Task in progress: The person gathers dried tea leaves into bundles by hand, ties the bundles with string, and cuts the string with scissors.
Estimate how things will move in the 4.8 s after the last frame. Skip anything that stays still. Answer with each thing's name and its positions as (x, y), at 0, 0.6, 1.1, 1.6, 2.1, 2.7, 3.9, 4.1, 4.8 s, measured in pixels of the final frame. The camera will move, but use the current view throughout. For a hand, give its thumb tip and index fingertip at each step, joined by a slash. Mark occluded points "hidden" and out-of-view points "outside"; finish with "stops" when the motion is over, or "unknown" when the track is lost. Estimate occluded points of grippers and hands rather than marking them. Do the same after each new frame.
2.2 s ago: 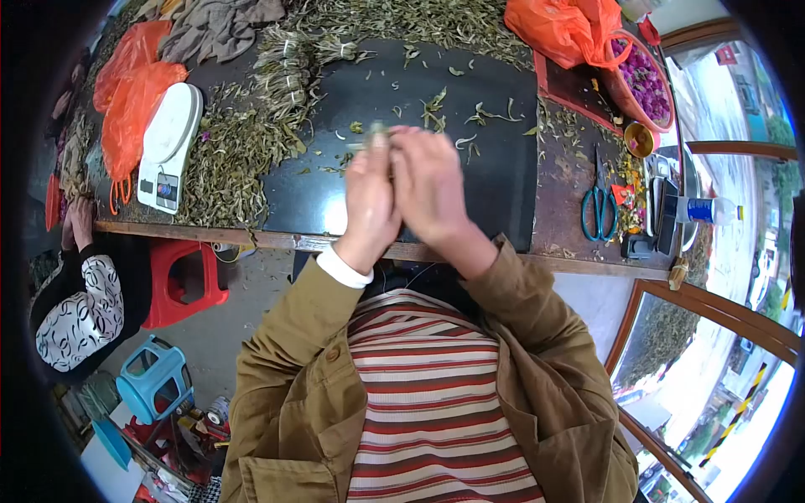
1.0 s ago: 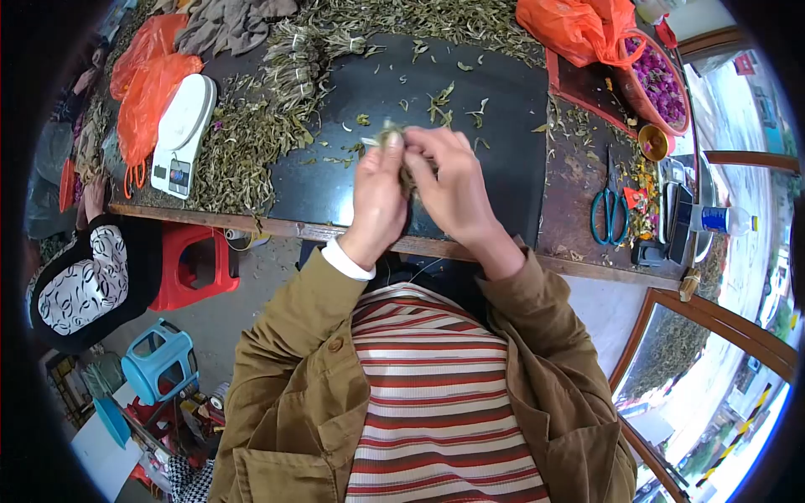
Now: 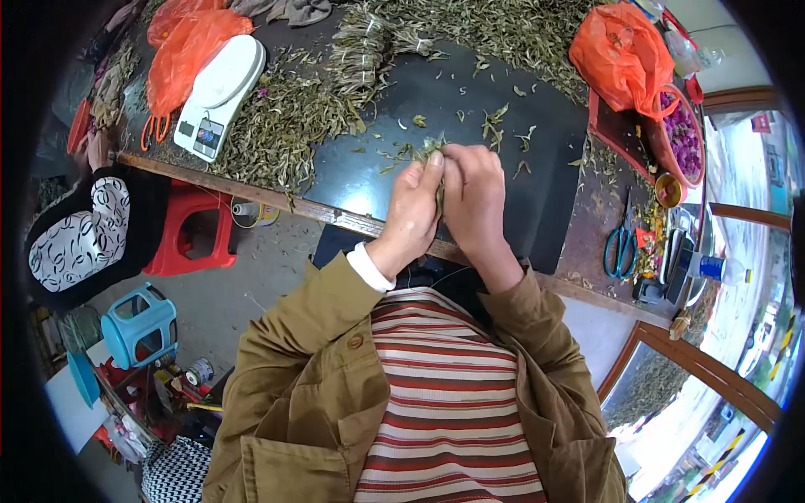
bunch of dried tea leaves: (438, 176) (453, 173) (419, 162) (423, 103) (457, 93) (463, 107) (457, 99) (452, 97) (462, 96)
left hand: (436, 155)/(453, 160) (458, 167)/(472, 182) (408, 130)/(422, 136) (419, 70)/(427, 100) (454, 63)/(460, 97) (471, 79)/(481, 93) (469, 75)/(474, 94) (460, 68)/(468, 86) (472, 78)/(485, 87)
right hand: (455, 176)/(453, 169) (481, 168)/(475, 169) (466, 185)/(466, 168) (478, 89)/(478, 76) outside (560, 69)/(553, 66) (531, 97)/(529, 94) (543, 89)/(546, 90) (473, 98)/(473, 85)

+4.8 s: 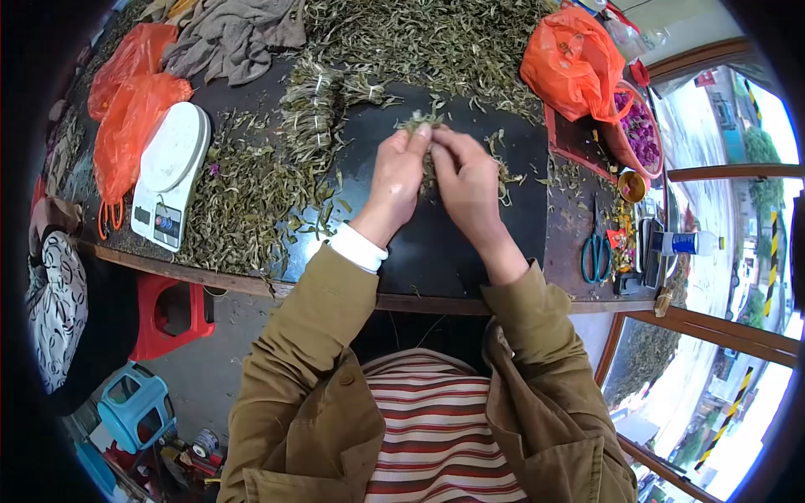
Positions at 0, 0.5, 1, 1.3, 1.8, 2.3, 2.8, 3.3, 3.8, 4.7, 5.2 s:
bunch of dried tea leaves: (425, 148) (422, 149) (405, 137) (446, 151) (431, 160) (446, 171) (462, 162) (439, 159) (409, 143) (437, 142) (427, 146)
left hand: (434, 128)/(447, 133) (421, 127)/(436, 129) (407, 119)/(427, 119) (454, 146)/(466, 159) (435, 118)/(448, 156) (427, 118)/(472, 167) (482, 158)/(478, 171) (451, 141)/(463, 147) (409, 120)/(424, 124) (445, 145)/(454, 153) (439, 136)/(447, 141)
right hand: (437, 149)/(436, 135) (476, 95)/(476, 89) (415, 163)/(413, 146) (460, 135)/(457, 127) (506, 176)/(511, 171) (466, 154)/(463, 140) (489, 162)/(481, 154) (505, 155)/(511, 153) (526, 174)/(528, 169) (471, 144)/(471, 135) (446, 168)/(444, 155)

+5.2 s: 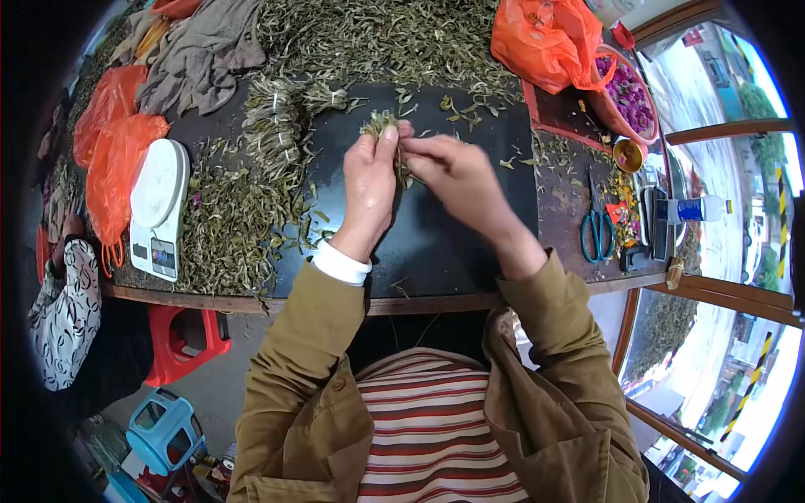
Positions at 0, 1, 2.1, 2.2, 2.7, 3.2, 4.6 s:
bunch of dried tea leaves: (392, 145) (405, 143) (396, 143) (396, 142) (437, 160) (397, 146) (411, 163)
left hand: (403, 132)/(414, 135) (409, 137)/(425, 142) (401, 131)/(417, 135) (402, 137)/(413, 139) (436, 166)/(439, 157) (396, 132)/(413, 137) (422, 137)/(433, 150)
right hand: (414, 164)/(411, 151) (426, 149)/(424, 146) (420, 138)/(412, 149) (420, 136)/(417, 140) (487, 83)/(488, 78) (517, 154)/(516, 143) (492, 155)/(492, 153)

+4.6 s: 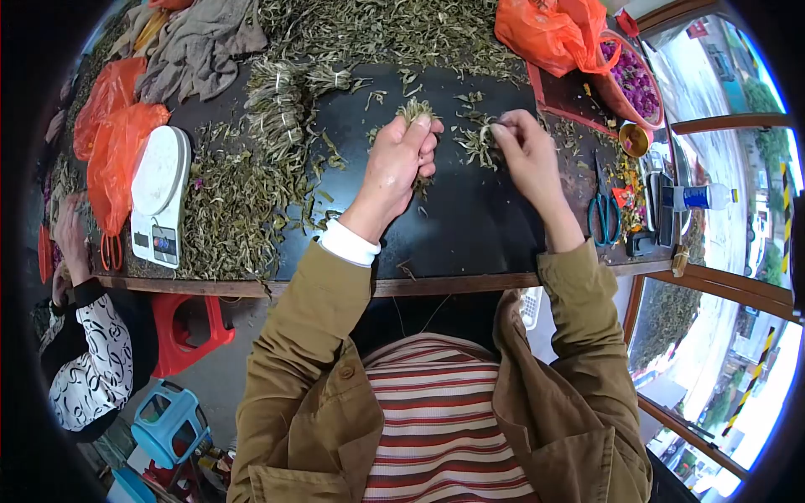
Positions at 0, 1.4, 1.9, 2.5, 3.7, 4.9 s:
bunch of dried tea leaves: (416, 141) (418, 132) (429, 136) (433, 143) (383, 125) (392, 133)
left hand: (427, 115)/(439, 128) (419, 116)/(434, 116) (432, 126)/(445, 133) (440, 129)/(450, 137) (382, 99)/(399, 101) (381, 111)/(399, 113)
right hand: (498, 134)/(499, 133) (438, 130)/(437, 119) (451, 109)/(448, 105) (449, 130)/(452, 125) (536, 97)/(535, 79) (509, 175)/(509, 169)

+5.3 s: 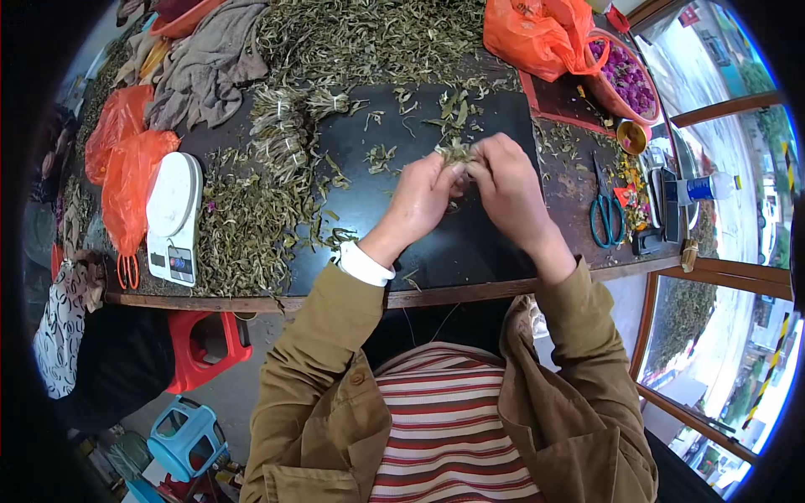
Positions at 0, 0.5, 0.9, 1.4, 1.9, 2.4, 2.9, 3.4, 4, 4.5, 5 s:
bunch of dried tea leaves: (453, 163) (384, 142) (381, 145) (392, 147) (425, 147) (400, 143) (388, 139) (360, 147) (369, 143) (480, 291) (311, 232)
left hand: (451, 165)/(459, 174) (383, 125)/(397, 123) (377, 122)/(394, 122) (394, 125)/(409, 129) (424, 146)/(434, 152) (402, 134)/(414, 136) (390, 126)/(400, 127) (353, 129)/(368, 131) (361, 131)/(374, 129) (475, 294)/(488, 288) (307, 224)/(314, 207)
right hand: (470, 171)/(473, 164) (500, 129)/(500, 125) (460, 91)/(465, 92) (478, 112)/(477, 103) (441, 140)/(448, 136) (426, 135)/(427, 137) (467, 131)/(469, 125) (409, 124)/(413, 122) (479, 144)/(485, 121) (366, 168)/(357, 145) (435, 54)/(439, 41)

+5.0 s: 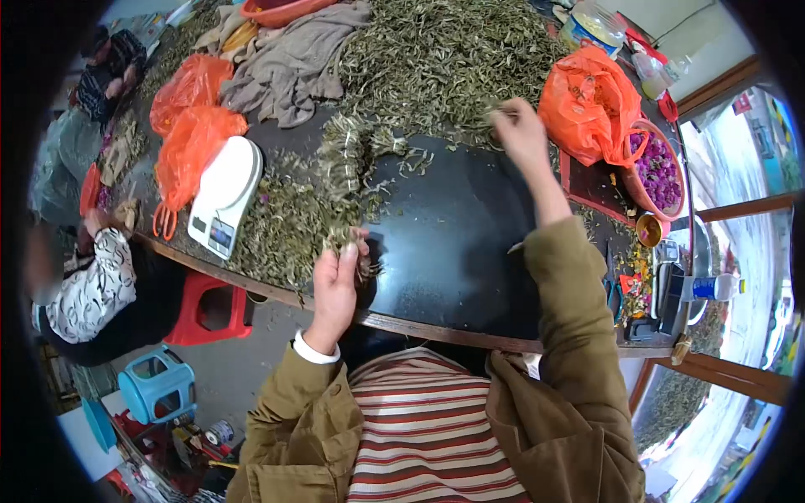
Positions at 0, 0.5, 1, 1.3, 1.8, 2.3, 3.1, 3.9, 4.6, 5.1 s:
bunch of dried tea leaves: (350, 251) (390, 255) (434, 301) (397, 256) (425, 255) (415, 249) (422, 266) (464, 269) (461, 250) (446, 257)
left hand: (348, 244)/(357, 232) (390, 236)/(403, 240) (441, 288)/(455, 285) (403, 250)/(413, 239) (420, 244)/(432, 244) (415, 234)/(428, 237) (420, 246)/(433, 251) (468, 260)/(476, 264) (463, 250)/(474, 256) (455, 257)/(463, 264)
right hand: (489, 123)/(497, 111) (517, 186)/(521, 154) (525, 191)/(528, 169) (524, 236)/(524, 233) (445, 251)/(441, 242) (497, 158)/(502, 155) (492, 242)/(490, 236) (503, 257)/(504, 250) (491, 249)/(492, 241) (496, 183)/(498, 177)

